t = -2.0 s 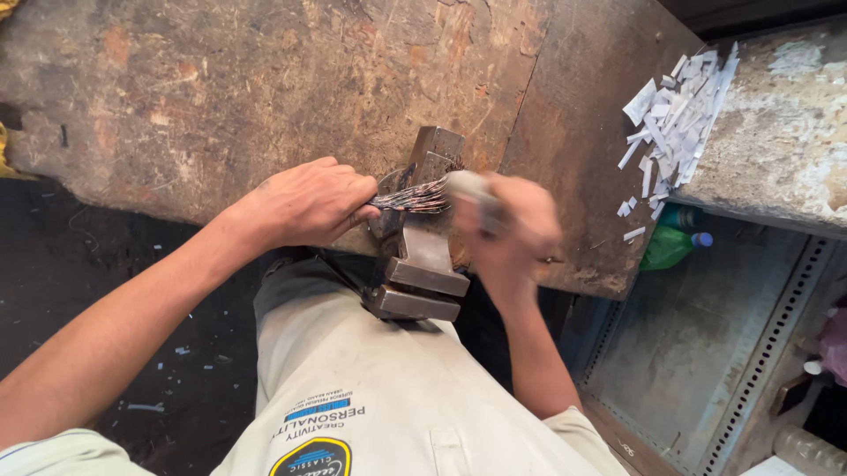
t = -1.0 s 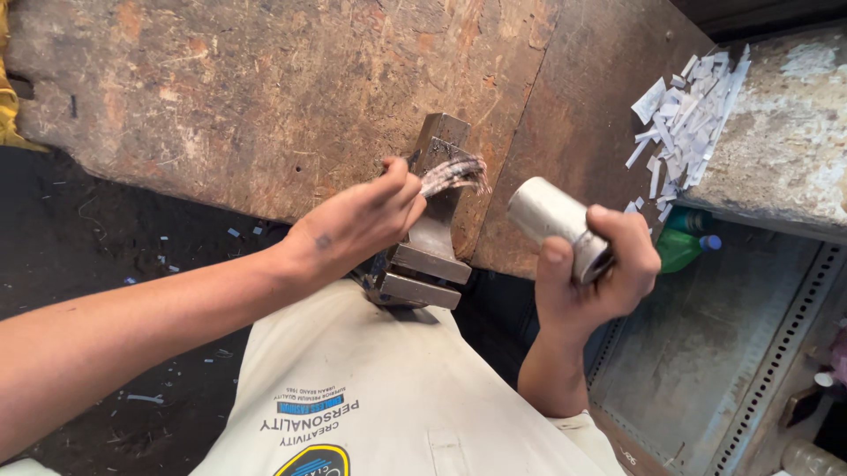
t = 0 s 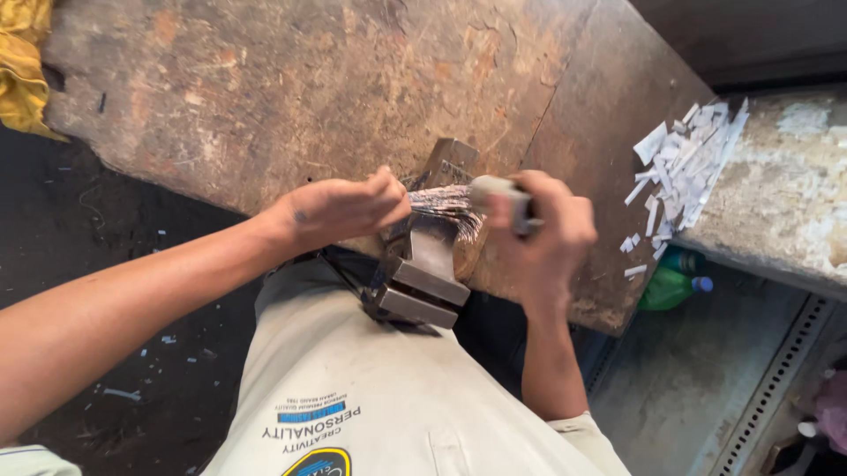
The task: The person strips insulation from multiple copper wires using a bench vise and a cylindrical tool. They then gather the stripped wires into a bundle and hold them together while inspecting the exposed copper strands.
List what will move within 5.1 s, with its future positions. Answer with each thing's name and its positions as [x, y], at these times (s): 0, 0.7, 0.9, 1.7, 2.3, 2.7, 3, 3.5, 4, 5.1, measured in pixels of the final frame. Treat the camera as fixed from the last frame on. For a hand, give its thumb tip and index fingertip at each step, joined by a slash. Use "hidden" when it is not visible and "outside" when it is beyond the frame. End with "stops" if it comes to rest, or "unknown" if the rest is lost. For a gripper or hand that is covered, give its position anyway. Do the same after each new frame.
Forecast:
silver metal cylinder: [502, 204] [507, 214] [500, 211] [523, 197] [498, 199] [544, 219] [488, 213] [472, 187] [471, 180] [595, 249]
left hand: [376, 200]/[389, 190] [374, 208]/[386, 193] [375, 202]/[388, 185] [372, 202]/[385, 187] [368, 203]/[384, 185] [374, 202]/[381, 194] [381, 203]/[394, 190] [385, 206]/[396, 193] [378, 203]/[395, 190] [408, 213]/[387, 206]
right hand: [490, 197]/[514, 185] [484, 199]/[505, 190] [485, 202]/[505, 194] [504, 181]/[530, 175] [493, 194]/[511, 183] [535, 216]/[559, 210] [476, 191]/[494, 185] [470, 177]/[486, 169] [480, 165]/[492, 156] [597, 248]/[622, 235]

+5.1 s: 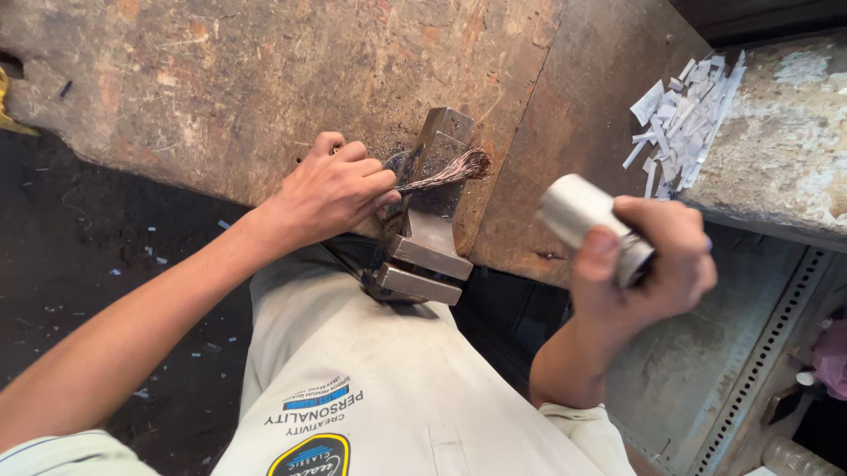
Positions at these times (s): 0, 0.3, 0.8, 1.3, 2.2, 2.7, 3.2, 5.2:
bundle of copper wires: [421, 184] [419, 185] [416, 198] [417, 192] [430, 172] [427, 191] [448, 181] [334, 83]
silver metal cylinder: [593, 227] [491, 183] [555, 214] [488, 175] [475, 168] [480, 178] [587, 236] hidden
left hand: [399, 198]/[377, 191] [400, 197]/[380, 189] [393, 218]/[367, 215] [398, 204]/[376, 203] [420, 184]/[401, 186] [413, 195]/[397, 200] [412, 195]/[399, 202] [273, 145]/[264, 142]
right hand: [595, 227]/[620, 211] [474, 170]/[494, 159] [533, 194]/[553, 185] [487, 163]/[503, 152] [481, 164]/[496, 158] [483, 165]/[499, 155] [600, 227]/[606, 223] [526, 460]/[510, 452]

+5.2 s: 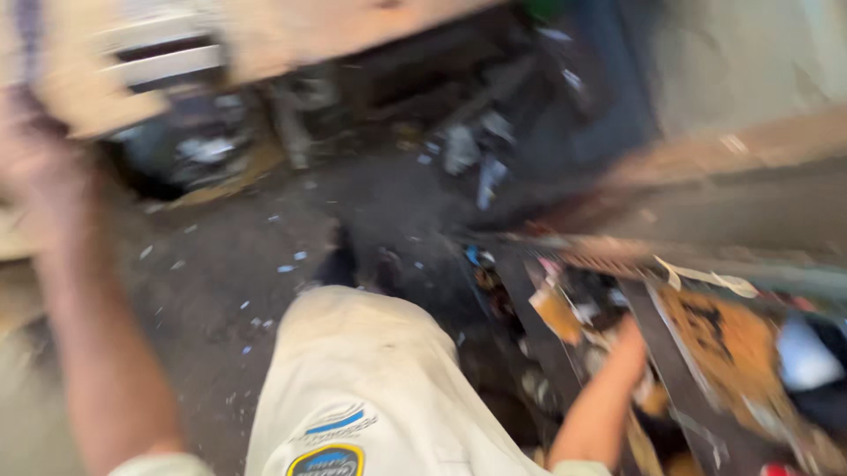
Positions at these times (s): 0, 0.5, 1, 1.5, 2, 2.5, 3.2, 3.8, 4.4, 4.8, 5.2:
bundle of copper wires: [26, 46] [62, 83] [72, 40] [70, 18] outside outside outside outside outside outside [3, 77]
left hand: [34, 114]/[62, 125] [47, 138]/[98, 160] [39, 88]/[90, 112] [68, 76]/[84, 83] [28, 62]/outside outside/[10, 20] outside outside/[2, 54] outside outside [5, 65]/[6, 51]
right hand: [682, 255]/[658, 259] [702, 251]/[692, 257] [238, 203]/[235, 200] [50, 7]/[48, 15] outside/[43, 5] outside outside [10, 54]/[21, 51] [9, 52]/[8, 47] [8, 41]/[13, 43] [32, 54]/[39, 54]

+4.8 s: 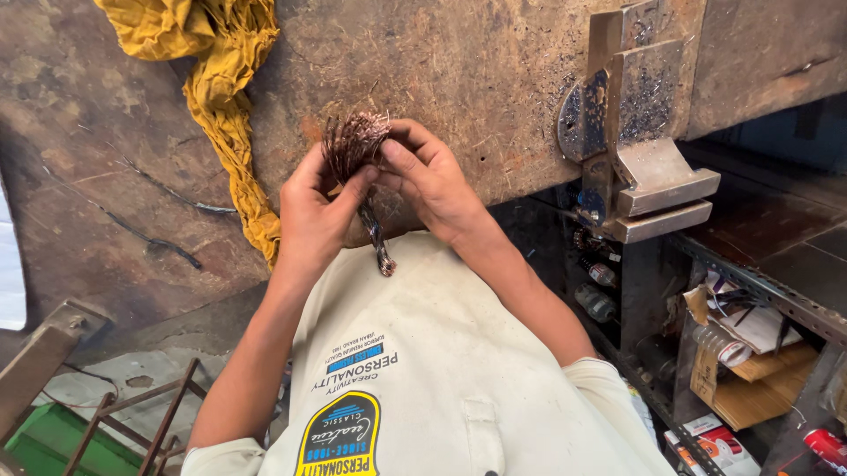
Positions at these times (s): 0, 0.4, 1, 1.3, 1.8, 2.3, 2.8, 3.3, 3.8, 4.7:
bundle of copper wires: [360, 178] [370, 179] [376, 185] [375, 180] [383, 184] [382, 179] [379, 166] stops
left hand: [370, 170]/[363, 145] [382, 171]/[375, 146] [381, 177]/[376, 152] [384, 175]/[378, 153] [386, 173]/[383, 151] [387, 169]/[384, 146] [386, 149]/[385, 130] [386, 144]/[385, 121] stops
right hand: [394, 145]/[380, 132] [404, 153]/[394, 139] [426, 141]/[421, 139] [413, 154]/[403, 135] [434, 134]/[417, 143] [416, 151]/[412, 146] [439, 131]/[430, 123] [422, 129]/[426, 121] [411, 127]/[417, 113] [417, 127]/[416, 113]

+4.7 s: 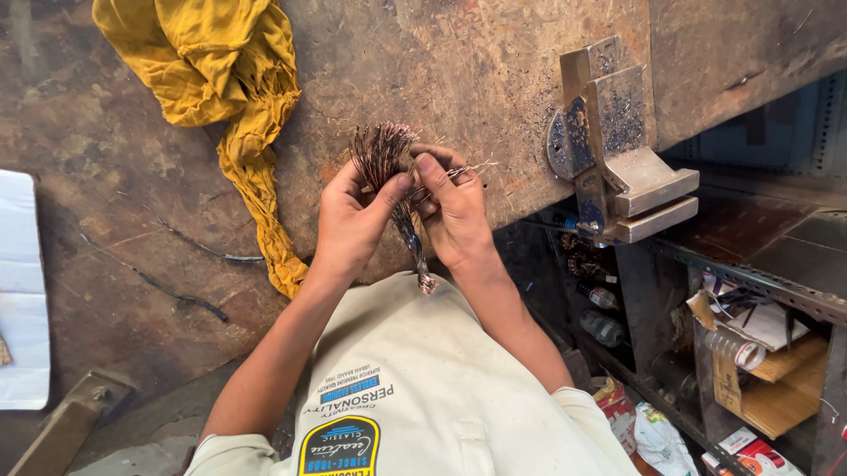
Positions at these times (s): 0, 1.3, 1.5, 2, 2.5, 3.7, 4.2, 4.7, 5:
bundle of copper wires: [393, 196] [400, 197] [399, 199] [401, 203] [398, 197] [402, 209] [400, 210] [392, 217] [391, 220]
left hand: [404, 179]/[399, 158] [410, 185]/[405, 160] [410, 188]/[406, 162] [411, 189]/[407, 166] [403, 182]/[399, 164] [412, 196]/[408, 171] [411, 198]/[407, 174] [394, 205]/[394, 186] [397, 207]/[396, 186]
right hand: [425, 163]/[421, 151] [424, 170]/[431, 159] [429, 171]/[437, 163] [442, 159]/[438, 155] [459, 153]/[448, 153] [430, 171]/[433, 162] [418, 177]/[423, 164] [430, 171]/[418, 164] [407, 189]/[408, 174]

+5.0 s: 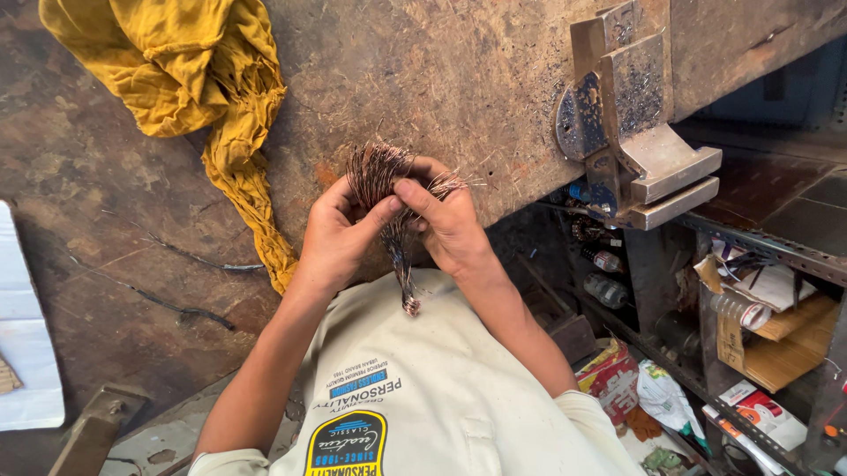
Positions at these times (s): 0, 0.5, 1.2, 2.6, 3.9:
right hand: [406, 183]/[405, 165] [412, 180]/[411, 163] [421, 177]/[423, 167] [418, 170]/[405, 159] [405, 190]/[410, 175]

